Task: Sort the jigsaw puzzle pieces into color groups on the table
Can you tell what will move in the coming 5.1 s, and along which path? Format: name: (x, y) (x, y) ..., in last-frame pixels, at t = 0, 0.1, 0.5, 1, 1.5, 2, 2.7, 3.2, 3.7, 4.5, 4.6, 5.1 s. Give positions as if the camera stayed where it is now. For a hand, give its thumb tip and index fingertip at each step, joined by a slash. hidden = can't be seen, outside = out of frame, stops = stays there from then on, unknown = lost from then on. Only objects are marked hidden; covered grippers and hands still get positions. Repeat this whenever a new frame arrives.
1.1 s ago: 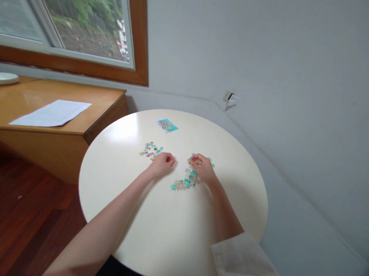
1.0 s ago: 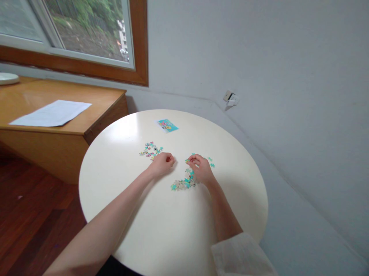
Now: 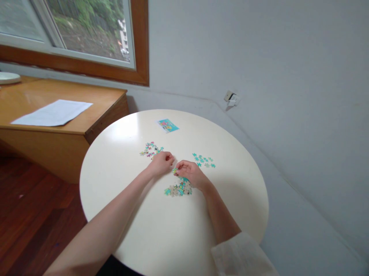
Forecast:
yellow-green puzzle piece: (175, 169) (176, 167) (178, 165) (179, 164) (179, 164) (168, 154) (167, 158) (166, 157) (165, 157) hidden hidden hidden
left hand: (171, 160)/(173, 164) (172, 160)/(173, 164) (179, 161)/(177, 164) (179, 162)/(177, 163) (178, 164)/(178, 165) (165, 152)/(166, 153) (165, 156)/(166, 157) (164, 155)/(165, 157) (162, 156)/(163, 158) (161, 155)/(163, 157) (161, 155)/(163, 157) (163, 153)/(165, 156)
right hand: (175, 173)/(177, 170) (176, 169)/(178, 167) (178, 165)/(179, 162) (180, 164)/(181, 157) (179, 164)/(181, 158) (180, 164)/(180, 159) (178, 166)/(178, 161) (179, 167)/(177, 165) (179, 175)/(179, 175) (178, 178)/(179, 178) (178, 178)/(179, 178) (179, 170)/(181, 170)

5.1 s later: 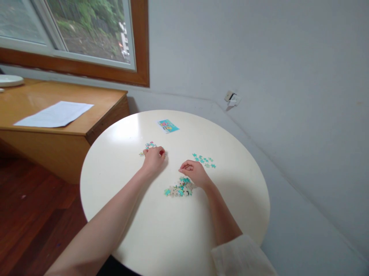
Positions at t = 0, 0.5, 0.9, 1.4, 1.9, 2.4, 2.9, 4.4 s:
turquoise puzzle piece: (180, 170) (181, 167) (181, 166) (181, 166) (179, 165) (180, 164) (179, 164) (194, 161)
left hand: (163, 153)/(165, 156) (165, 153)/(167, 155) (168, 156)/(170, 156) (171, 158)/(174, 159) (181, 169)/(179, 167) (179, 167)/(179, 167) (175, 165)/(178, 165) (174, 163)/(177, 165)
right hand: (179, 170)/(181, 170) (180, 168)/(180, 167) (181, 167)/(180, 166) (184, 167)/(182, 167) (183, 166)/(181, 166) (185, 164)/(184, 163) (181, 165)/(180, 165) (195, 162)/(195, 163)

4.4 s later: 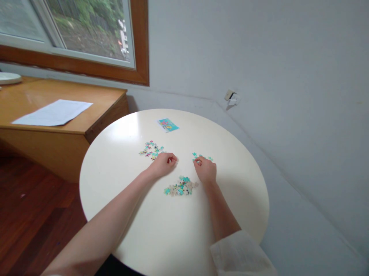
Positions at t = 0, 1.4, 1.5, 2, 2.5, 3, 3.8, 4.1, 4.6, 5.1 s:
right hand: (195, 162)/(195, 162) (179, 177)/(181, 176) (179, 182)/(179, 179) (183, 187)/(179, 188) (178, 190)/(177, 186) (177, 192)/(175, 185) (176, 189)/(174, 181) (176, 189)/(175, 183) (178, 187)/(177, 181) (177, 182)/(178, 180)

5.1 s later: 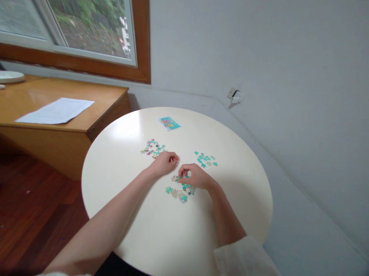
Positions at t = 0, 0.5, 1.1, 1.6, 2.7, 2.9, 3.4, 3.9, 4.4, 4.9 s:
teal patterned puzzle piece: (178, 179) (178, 177) (181, 165) stops
right hand: (179, 181)/(180, 179) (180, 176)/(179, 177) (184, 165)/(182, 164) stops

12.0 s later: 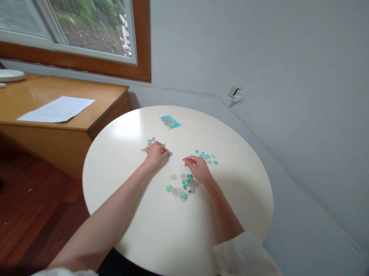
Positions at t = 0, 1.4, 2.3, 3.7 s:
right hand: (185, 160)/(182, 162) (185, 160)/(182, 163) (184, 161)/(182, 164) (186, 182)/(192, 180)

